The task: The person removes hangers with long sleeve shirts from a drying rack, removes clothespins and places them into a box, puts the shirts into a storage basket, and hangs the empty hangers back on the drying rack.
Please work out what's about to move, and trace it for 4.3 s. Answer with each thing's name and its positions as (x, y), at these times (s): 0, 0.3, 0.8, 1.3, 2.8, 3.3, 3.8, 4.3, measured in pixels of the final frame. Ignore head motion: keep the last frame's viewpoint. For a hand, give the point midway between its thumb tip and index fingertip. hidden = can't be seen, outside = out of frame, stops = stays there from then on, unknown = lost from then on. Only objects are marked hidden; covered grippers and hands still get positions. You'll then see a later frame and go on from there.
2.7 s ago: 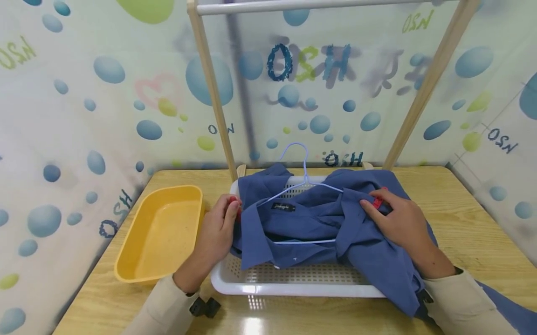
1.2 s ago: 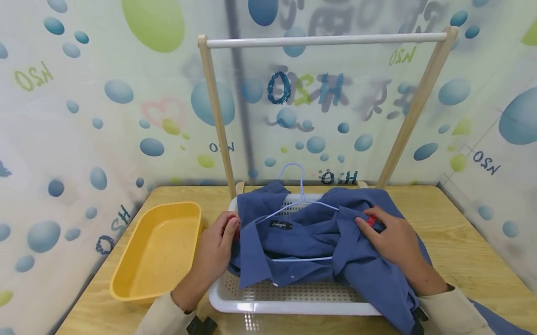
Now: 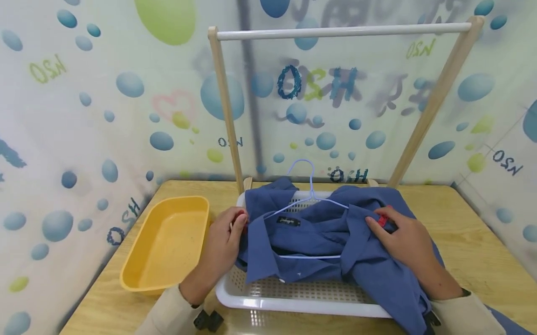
red clothespin: (239, 221) (239, 221) (239, 218) (239, 218) (242, 217) (237, 222) (209, 218) (186, 219)
left hand: (243, 218) (243, 218) (241, 216) (239, 215) (246, 212) (242, 218) (215, 210) (194, 213)

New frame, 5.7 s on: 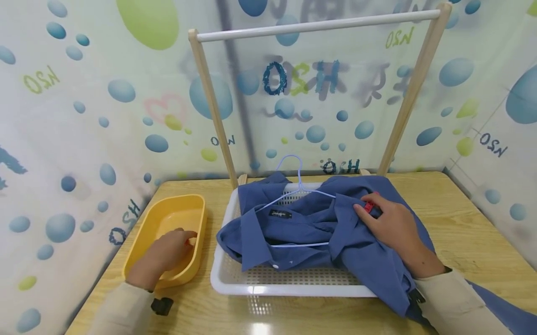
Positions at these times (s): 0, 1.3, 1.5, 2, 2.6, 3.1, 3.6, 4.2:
light blue wire hanger: (300, 195) (299, 195) (299, 197) (299, 203) (304, 207) (297, 200) stops
red clothespin: (368, 207) (370, 200) (372, 196) (366, 204) (366, 204) (366, 204) (364, 204) (362, 204)
left hand: (190, 244) (198, 236) (198, 222) (252, 198) (322, 191) (350, 197) (358, 200) (357, 201)
right hand: (355, 205) (358, 198) (365, 194) (374, 207) (372, 213) stops

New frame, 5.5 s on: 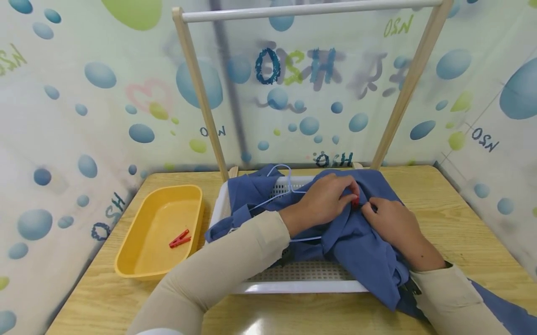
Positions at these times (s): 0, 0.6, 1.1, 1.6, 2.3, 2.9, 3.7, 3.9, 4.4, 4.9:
blue long-sleeve shirt: (341, 233) (341, 232) (341, 231) (341, 231) (341, 229) (338, 227) (333, 225) stops
red clothespin: (356, 199) (355, 198) (353, 197) (353, 196) (352, 193) (333, 174) (255, 161) (223, 167) (169, 204) (161, 244)
left hand: (353, 196) (353, 194) (352, 193) (352, 190) (350, 185) (339, 172) (261, 159) (231, 166) (176, 200) (168, 230)

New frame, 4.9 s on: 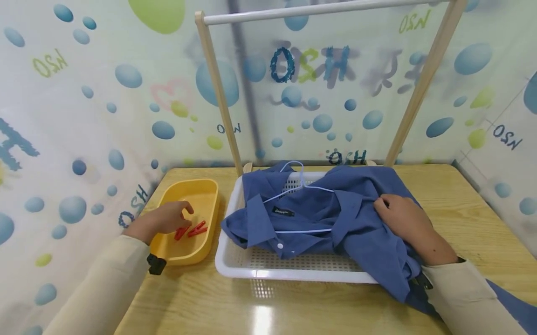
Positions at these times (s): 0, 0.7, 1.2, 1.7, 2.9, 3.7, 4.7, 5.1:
light blue wire hanger: (302, 192) (301, 191) (302, 191) (301, 191) (306, 182) (307, 185) (312, 184) (315, 184)
left hand: (186, 221) (189, 225) (189, 216) (232, 200) (261, 202) (261, 204) (251, 204) (244, 204)
right hand: (375, 207) (377, 207) (377, 207) (377, 208) (367, 196) (355, 199) (367, 198) (371, 198)

